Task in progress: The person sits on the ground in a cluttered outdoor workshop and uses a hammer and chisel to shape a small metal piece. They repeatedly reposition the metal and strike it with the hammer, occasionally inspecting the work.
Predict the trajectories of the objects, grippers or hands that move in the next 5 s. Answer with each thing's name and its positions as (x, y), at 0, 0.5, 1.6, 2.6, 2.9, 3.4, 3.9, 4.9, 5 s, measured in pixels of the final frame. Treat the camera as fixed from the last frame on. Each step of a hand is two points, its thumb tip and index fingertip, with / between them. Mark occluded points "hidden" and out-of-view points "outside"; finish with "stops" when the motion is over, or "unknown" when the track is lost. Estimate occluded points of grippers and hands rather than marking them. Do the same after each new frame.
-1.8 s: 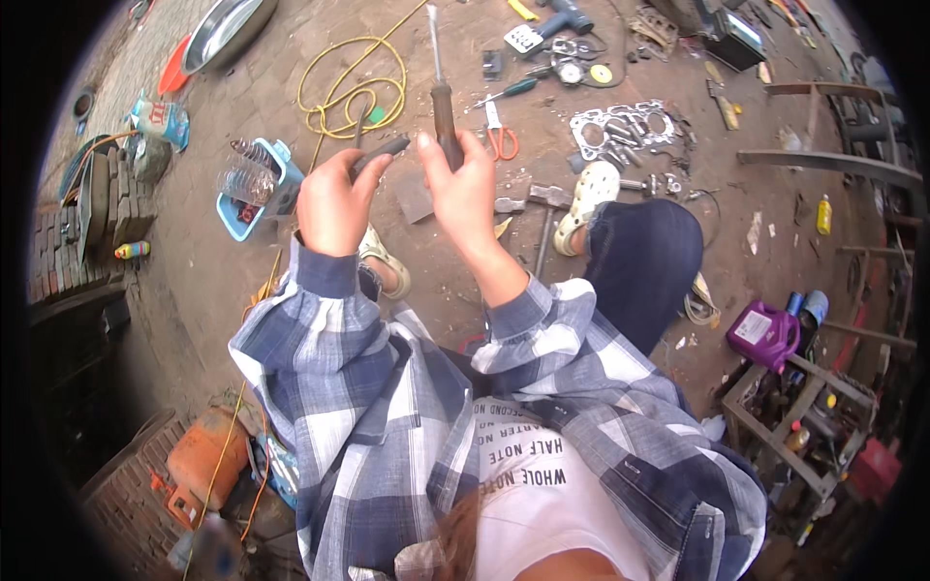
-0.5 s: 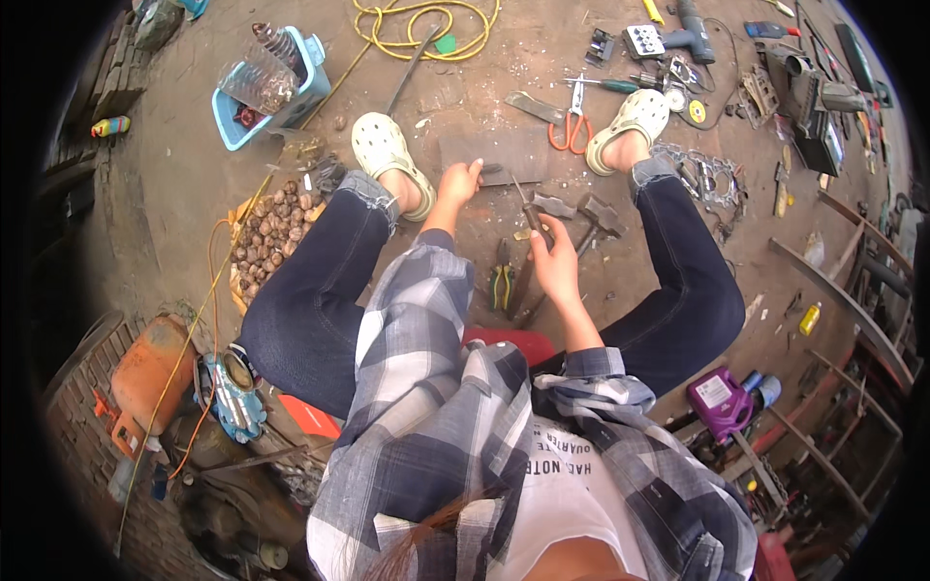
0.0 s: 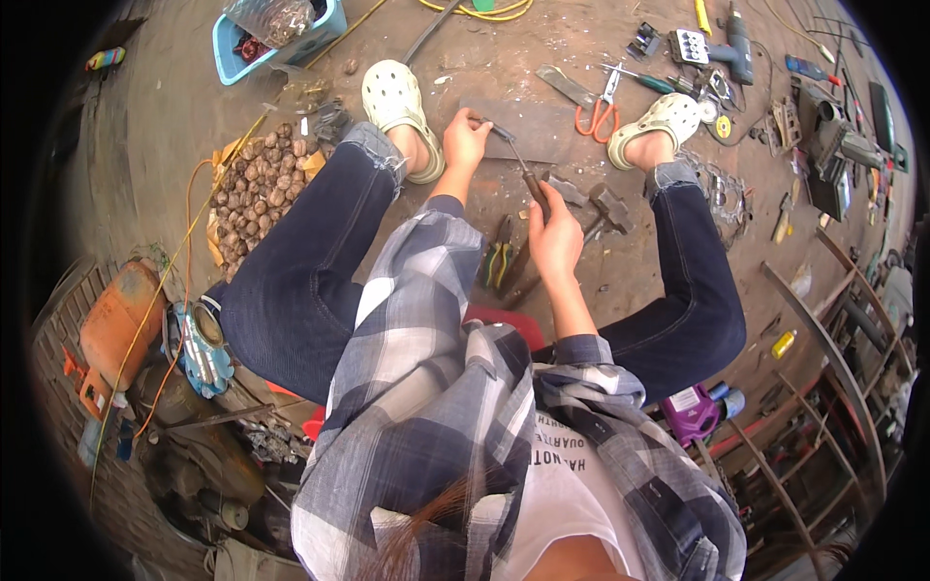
brown-handled flat screwdriver (chisel): (529, 179) (521, 185) (530, 174) (520, 172) (525, 158) (533, 170) (553, 166) stops
left hand: (491, 125)/(479, 121) (495, 117)/(487, 115) (494, 122)/(493, 120) (491, 125)/(493, 121) (494, 125)/(495, 122) (505, 124)/(494, 124) (509, 125)/(506, 120) (523, 146)/(506, 150) (522, 150)/(505, 149)
right hand: (538, 202)/(546, 185) (535, 205)/(543, 188) (541, 197)/(548, 179) (530, 196)/(534, 176) (537, 181)/(542, 160) (546, 189)/(551, 171) (567, 182)/(572, 169) stops

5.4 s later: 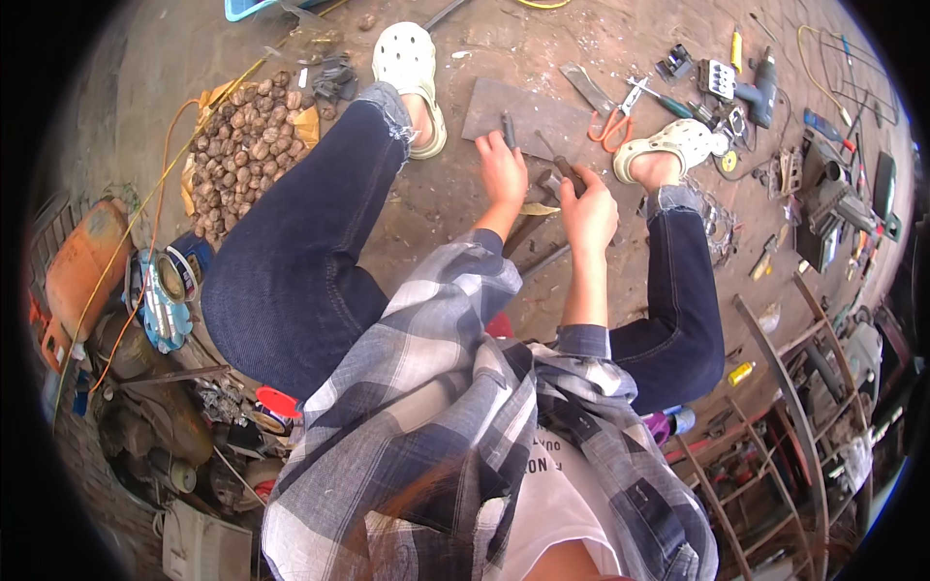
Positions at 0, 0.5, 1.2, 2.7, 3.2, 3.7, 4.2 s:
brown-handled flat screwdriver (chisel): (561, 164) (553, 161) (546, 163) (764, 232) (542, 131) (548, 158) (570, 190)
small dark metal rod: (509, 131) (507, 127) (508, 126) (700, 218) (514, 120) (521, 123) (521, 123)
left hand: (514, 149)/(499, 137) (501, 146)/(495, 137) (500, 145)/(495, 135) (654, 184)/(663, 144) (502, 112)/(497, 103) (489, 129)/(470, 120) (539, 181)/(519, 175)
right hand: (567, 181)/(577, 170) (559, 181)/(569, 167) (551, 180)/(561, 166) (704, 229)/(707, 201) (523, 151)/(532, 145) (538, 177)/(552, 170) (556, 207)/(578, 203)

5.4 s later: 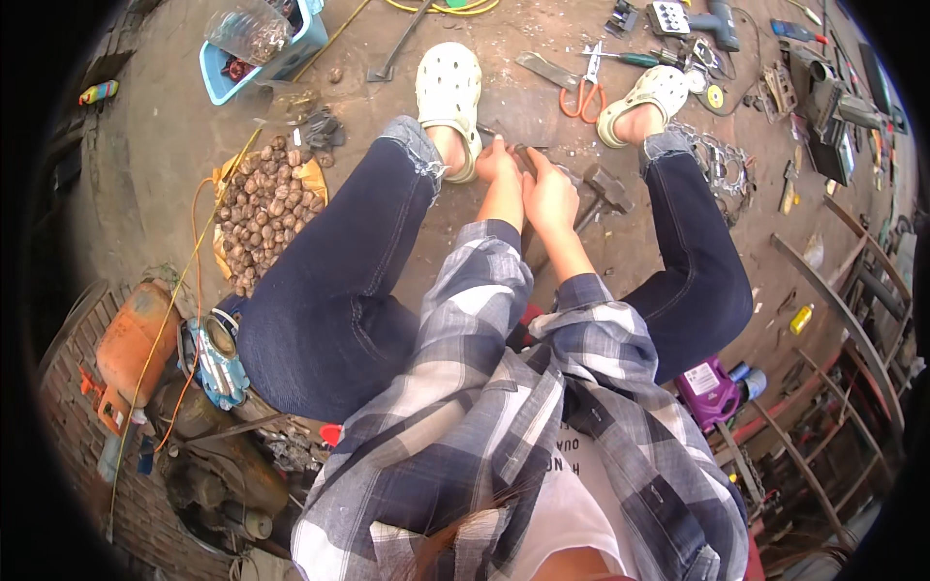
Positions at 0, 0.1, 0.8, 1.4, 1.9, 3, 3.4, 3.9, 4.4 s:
brown-handled flat screwdriver (chisel): (522, 155) (526, 150) (516, 148) (513, 151) (497, 151) (438, 160) (434, 158) (447, 158) (456, 158)
wooden-handled hammer: (567, 181) (567, 181) (567, 181) (567, 181) (567, 181) (567, 181) (546, 199) (553, 186) (556, 184)
left hand: (496, 135)/(497, 140) (496, 132)/(499, 138) (491, 138)/(503, 139) (494, 139)/(503, 139) (491, 142)/(503, 140) (452, 145)/(445, 143) (451, 142)/(443, 145) (463, 138)/(449, 147) (470, 142)/(457, 149)
right hand: (528, 176)/(533, 152) (533, 173)/(537, 150) (527, 168)/(528, 144) (524, 172)/(523, 148) (507, 172)/(504, 153) (530, 208)/(542, 214) (516, 215)/(534, 218) (524, 192)/(530, 204) (534, 185)/(553, 190)

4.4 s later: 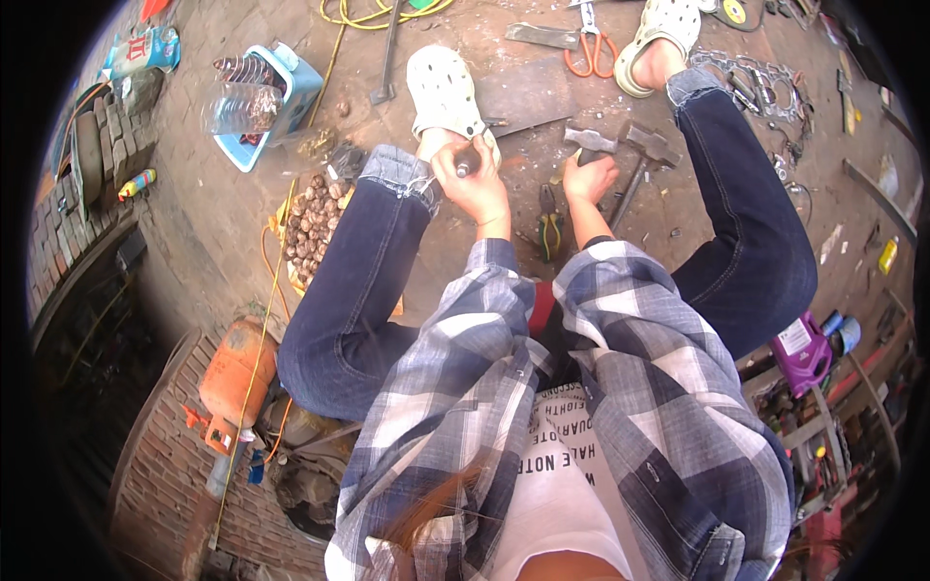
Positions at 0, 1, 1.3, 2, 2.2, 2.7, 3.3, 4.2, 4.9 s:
brown-handled flat screwdriver (chisel): (468, 160) (452, 154) (453, 149) (454, 149) (453, 148) (453, 144) (454, 121) (496, 107) (490, 104)
small dark metal rod: (494, 122) (485, 99) stops
wooden-handled hammer: (587, 154) (589, 144) (589, 144) (589, 144) (589, 144) (589, 144) (581, 140) (600, 143) (517, 159)
left hand: (477, 139)/(466, 150) (465, 133)/(455, 139) (462, 128)/(454, 135) (465, 128)/(454, 135) (459, 125)/(451, 133) (460, 120)/(453, 130) (463, 99)/(457, 110) (498, 89)/(489, 96) (481, 91)/(469, 96)
right hand: (573, 156)/(595, 156) (498, 106)/(498, 96) (498, 107)/(499, 100) (500, 105)/(500, 101) (500, 105)/(500, 100) (501, 105)/(500, 99) (564, 131)/(579, 131) (597, 148)/(591, 170) (575, 154)/(560, 176)

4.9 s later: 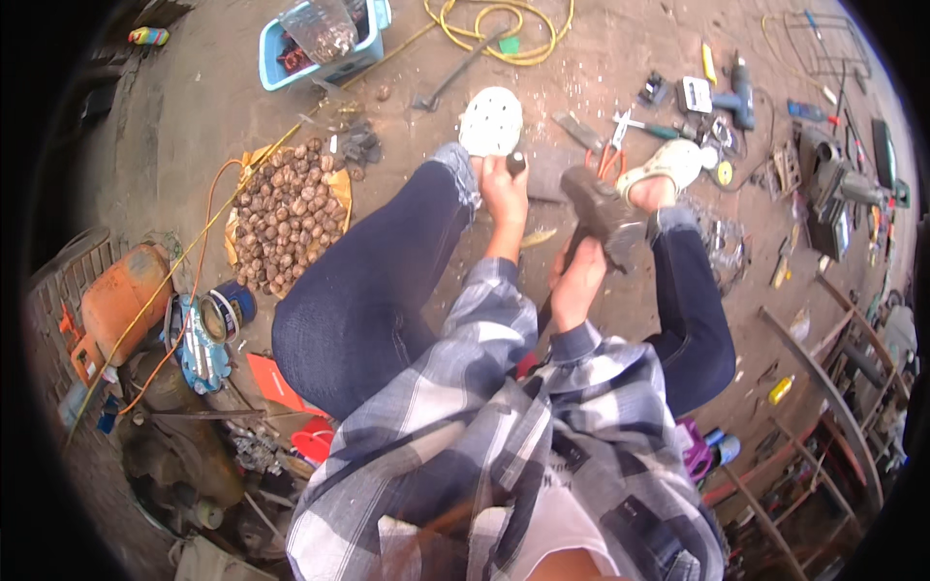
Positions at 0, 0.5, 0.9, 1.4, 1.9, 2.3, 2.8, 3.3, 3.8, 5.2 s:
brown-handled flat screwdriver (chisel): (514, 164) (484, 187) (487, 190) (479, 189) (479, 189) (480, 187) (481, 182) (486, 153) (485, 127) hidden
wooden-handled hammer: (590, 218) (645, 218) (586, 223) (587, 199) (587, 199) (587, 199) (587, 199) (587, 199) (587, 199) (552, 201)
left hand: (514, 150)/(501, 149) (492, 168)/(486, 170) (496, 174)/(493, 175) (493, 172)/(489, 175) (490, 168)/(484, 170) (492, 168)/(487, 170) (497, 164)/(491, 167) (506, 140)/(497, 146) (508, 121)/(500, 130) (501, 132)/(494, 139)
right hand: (588, 234)/(563, 246) (622, 233)/(599, 246) (557, 229)/(565, 243) (513, 176)/(525, 162) (511, 168)/(517, 160) (510, 169)/(515, 160) (511, 169)/(515, 160) (513, 169)/(517, 160) (510, 213)/(506, 223) (565, 232)/(529, 233)

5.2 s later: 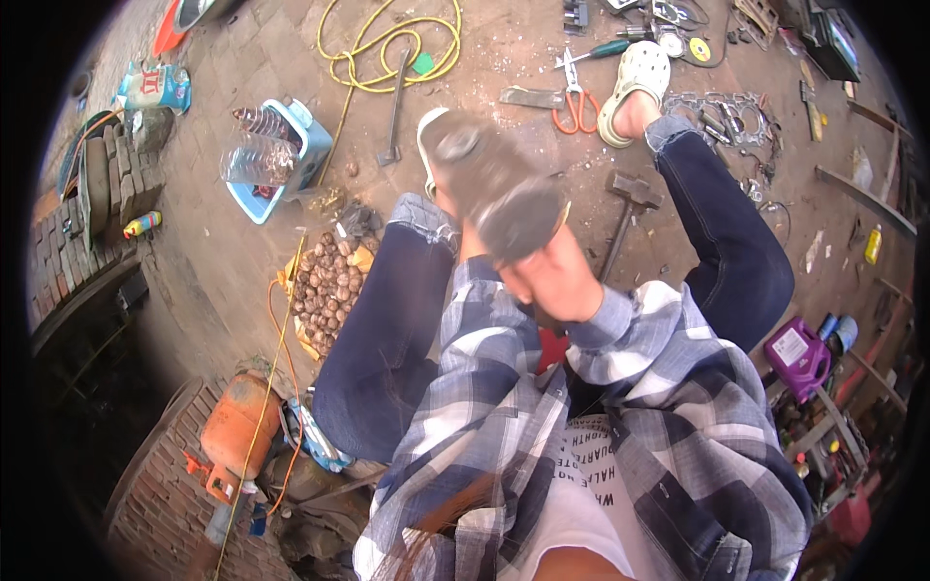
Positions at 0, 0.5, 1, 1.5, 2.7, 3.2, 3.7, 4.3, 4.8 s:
wooden-handled hammer: (501, 203) (391, 259) (416, 259) (415, 254) (460, 190) (440, 221) (448, 213) (444, 216) (443, 220)
right hand: (511, 236)/(495, 245) (430, 289)/(444, 277) (443, 294)/(472, 287) (445, 290)/(464, 283) (482, 233)/(475, 242) (467, 256)/(467, 260) (471, 247)/(473, 259) (467, 248)/(470, 257) (466, 252)/(467, 258)

